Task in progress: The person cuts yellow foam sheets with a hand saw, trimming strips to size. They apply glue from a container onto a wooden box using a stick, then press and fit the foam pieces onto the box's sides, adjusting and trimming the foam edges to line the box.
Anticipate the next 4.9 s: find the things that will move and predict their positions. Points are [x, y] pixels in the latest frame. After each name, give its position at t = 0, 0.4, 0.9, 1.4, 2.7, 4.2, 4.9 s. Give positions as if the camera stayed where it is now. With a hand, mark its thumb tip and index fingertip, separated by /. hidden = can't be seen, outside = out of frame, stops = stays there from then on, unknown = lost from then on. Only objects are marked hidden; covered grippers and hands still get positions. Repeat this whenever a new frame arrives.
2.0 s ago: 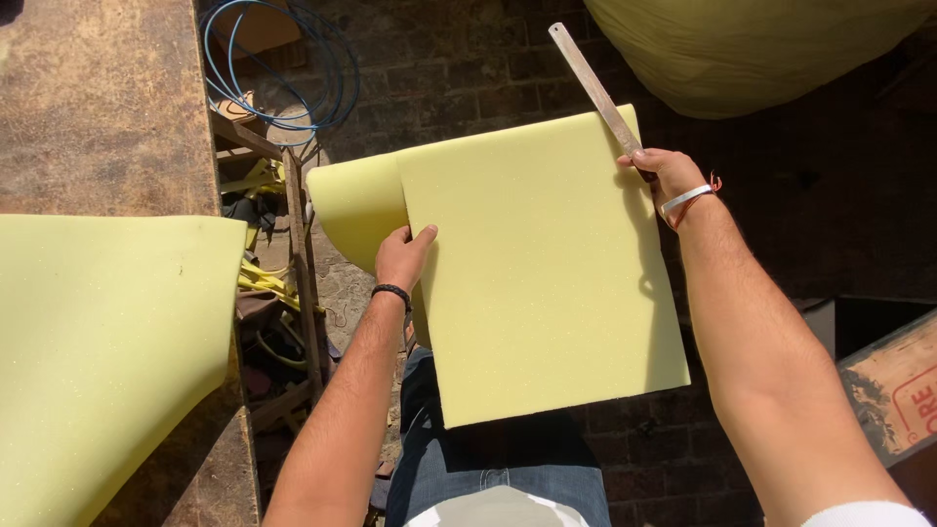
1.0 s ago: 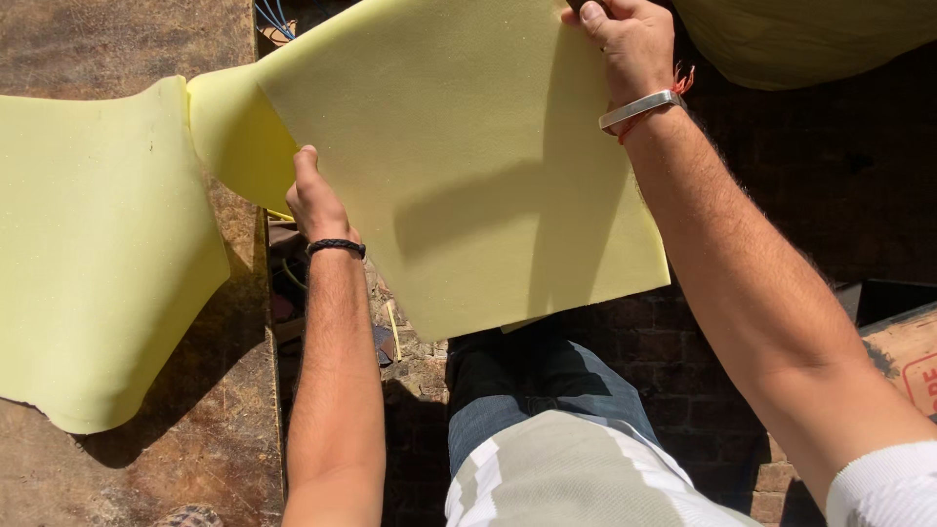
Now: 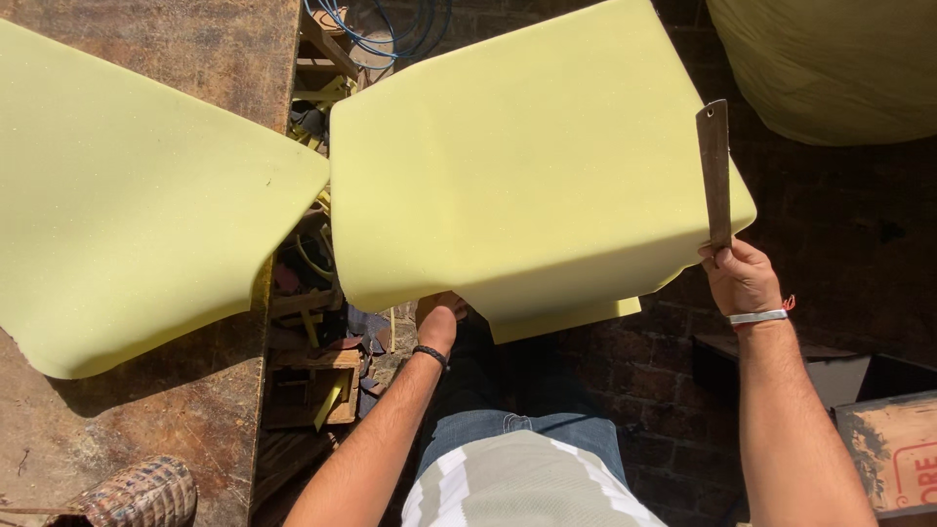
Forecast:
foam-covered wooden box: [564, 176] [576, 216] [597, 259] [603, 246] stops
metal saw blade: [716, 176] [707, 262] [545, 408] [515, 473] [501, 380] [486, 297] [463, 210]
wide yellow foam strip: [384, 205] [407, 256] [429, 256] [429, 272] [434, 264] [439, 255] [431, 257]
left hand: [450, 298]/[468, 292] [476, 327]/[467, 320] [441, 379]/[433, 348] [437, 372]/[424, 368] [446, 376]/[430, 378] [418, 243]/[412, 246] [424, 258]/[414, 257]
right hand: [720, 240]/[704, 239] [714, 337]/[706, 327] [622, 495]/[617, 467] [543, 523]/[540, 508] [522, 402]/[519, 398] [511, 299]/[511, 298] [475, 203]/[476, 208]

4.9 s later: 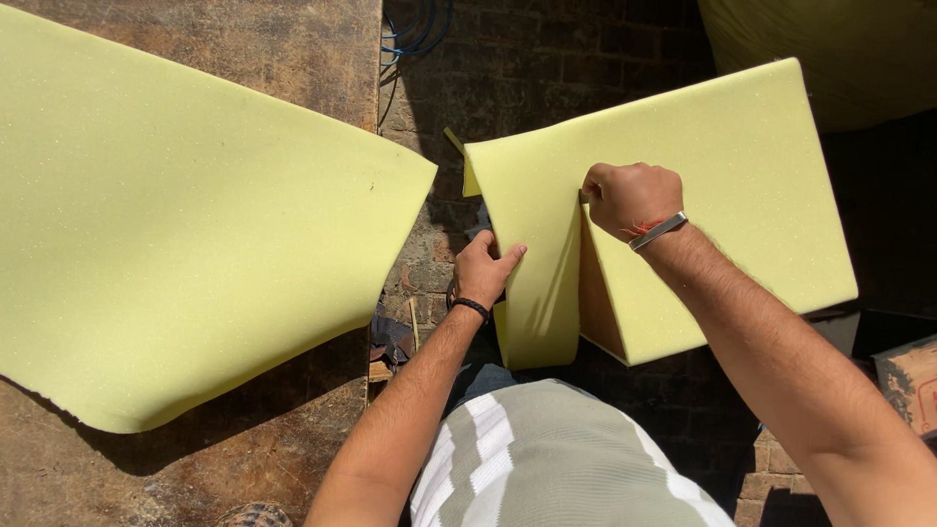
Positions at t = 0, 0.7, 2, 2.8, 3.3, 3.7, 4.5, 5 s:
foam-covered wooden box: [710, 212] [710, 212] [710, 212] [671, 215] [703, 269] [682, 261] [625, 197] [647, 193]
metal saw blade: [584, 196] [588, 135] [654, 146] [742, 62] [741, 90] [764, 66] [717, 107] [801, 124]
wide yellow foam strip: [530, 246] [531, 248] [526, 252] [487, 198] [486, 213] [453, 266] [464, 240] [467, 237]
left hand: [522, 248]/[505, 248] [519, 250]/[503, 251] [485, 228]/[449, 204] [565, 212]/[530, 205] [591, 282]/[551, 269] [542, 317]/[526, 313] [563, 329]/[554, 335] [533, 375]/[517, 381]
right hand: [599, 189]/[597, 193] [615, 119]/[609, 123] [623, 237]/[613, 235] [772, 106]/[753, 112] [784, 139]/[761, 147] [786, 130]/[758, 134] [751, 190]/[721, 180] [809, 202]/[799, 200]

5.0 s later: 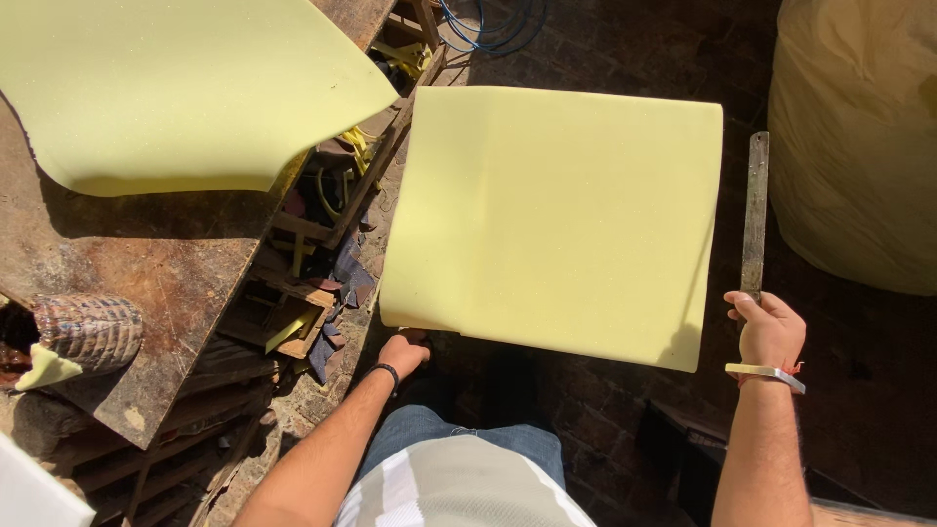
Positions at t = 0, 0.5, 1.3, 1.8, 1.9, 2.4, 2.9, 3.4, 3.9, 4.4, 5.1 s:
metal saw blade: [756, 215] [510, 391] [468, 408] [479, 352] [482, 356] [481, 317] [481, 278] [492, 257] [500, 218] [516, 173] [518, 103]
wide yellow foam strip: [435, 208] [452, 224] [451, 228] [453, 230] [456, 231] [456, 218] [451, 192] [457, 186] [461, 173] [464, 169] [455, 162]
left hand: [428, 354]/[415, 355] [430, 327]/[413, 326] [435, 329]/[415, 325] [437, 330]/[419, 329] [439, 330]/[419, 329] [430, 305]/[427, 306] [439, 244]/[437, 251] [453, 204]/[454, 211] [455, 214]/[448, 217] [456, 217]/[446, 221] [442, 210]/[434, 214]
right hand: [737, 296]/[731, 292] [563, 453]/[563, 427] [484, 449]/[482, 438] [489, 365]/[487, 357] [500, 372]/[498, 366] [506, 315]/[497, 315] [504, 272]/[495, 274] [516, 253]/[509, 259] [528, 214]/[520, 221] [548, 165]/[539, 170] [548, 100]/[543, 99]

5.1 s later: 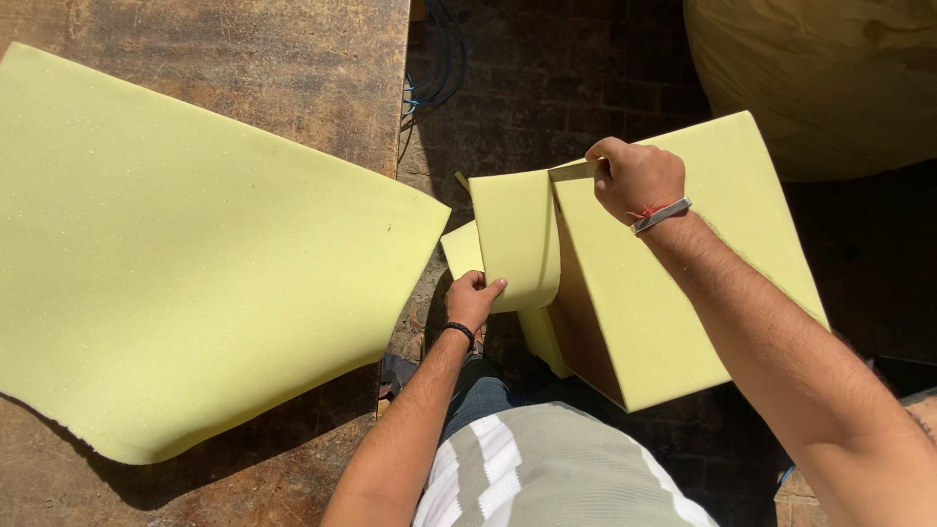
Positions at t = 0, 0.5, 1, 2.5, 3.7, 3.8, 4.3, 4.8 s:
foam-covered wooden box: [681, 263] [681, 263] [681, 263] [680, 261] [567, 263] [564, 261] [683, 268] [743, 338]
metal saw blade: [574, 170] [607, 218] [472, 221] [883, 270] [614, 222] [607, 222] [717, 139] [843, 227]
wide yellow foam strip: [515, 239] [454, 124] hidden [103, 261] stops
left hand: [503, 282]/[491, 287] [436, 144]/[438, 153] unknown
right hand: [607, 160]/[597, 158] [674, 250]/[665, 241] [552, 240]/[533, 225] [841, 347]/[832, 357] [654, 298]/[632, 305] [642, 296]/[626, 308] [677, 217]/[652, 236] [757, 219]/[732, 221]

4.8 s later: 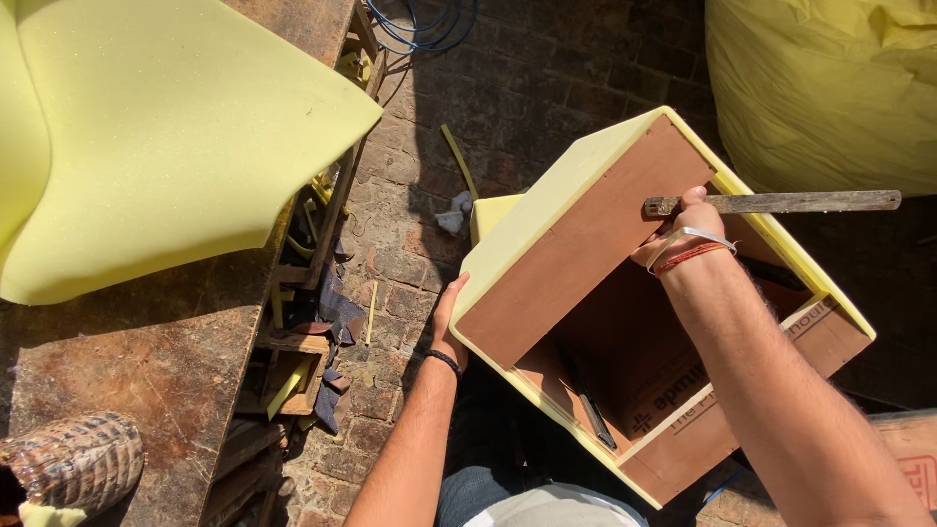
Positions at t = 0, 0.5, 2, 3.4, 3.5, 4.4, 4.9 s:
foam-covered wooden box: [659, 307] [621, 282] [625, 302] [617, 305] stops
metal saw blade: [776, 202] [676, 166] [610, 195] [689, 302] [686, 296] [698, 283] [690, 286]
thin yellow foam strip: hidden hidden [670, 227] [681, 238] stops
left hand: [457, 277]/[478, 275] [440, 275]/[455, 267] [573, 213]/[609, 177] [653, 232]/[662, 219] [669, 246]/[677, 234] [696, 252]/[690, 247] [693, 253]/[686, 248]
right hand: [695, 183]/[673, 185] [615, 168]/[598, 173] [565, 263]/[593, 242] [632, 367]/[666, 352] [638, 365]/[670, 349] [647, 352]/[678, 336] [636, 356]/[666, 340]

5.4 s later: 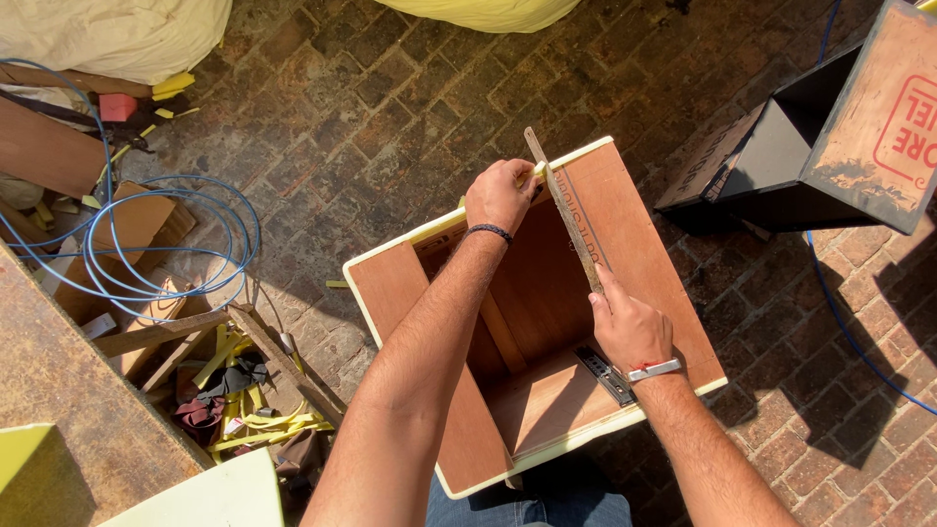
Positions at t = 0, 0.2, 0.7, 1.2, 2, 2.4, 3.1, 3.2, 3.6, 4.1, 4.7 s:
foam-covered wooden box: [534, 315] [534, 315] [534, 315] [534, 315] [534, 315] [534, 315] [545, 330] stops
metal saw blade: [564, 209] [570, 247] [532, 276] [494, 282] [440, 251] [605, 220] [588, 177] [595, 168] [588, 166] [577, 169] [547, 221]
thin yellow foam strip: [524, 176] [521, 179] [519, 186] [520, 194] [509, 233] [360, 92] [397, 40] stops
left hand: [535, 179]/[528, 174] [528, 183]/[521, 177] [529, 182]/[526, 177] [544, 190]/[536, 186] [559, 212]/[552, 204] [385, 146]/[336, 120] [452, 235]/[433, 223] stops
right hand: [596, 304]/[603, 270] [597, 328]/[603, 298] [545, 339]/[552, 307] [515, 347]/[519, 315] [508, 337]/[508, 320] [562, 309]/[565, 309] [527, 239]/[525, 246] [530, 235]/[527, 242] [526, 237]/[526, 245] [525, 247]/[525, 255] [516, 297]/[517, 303]

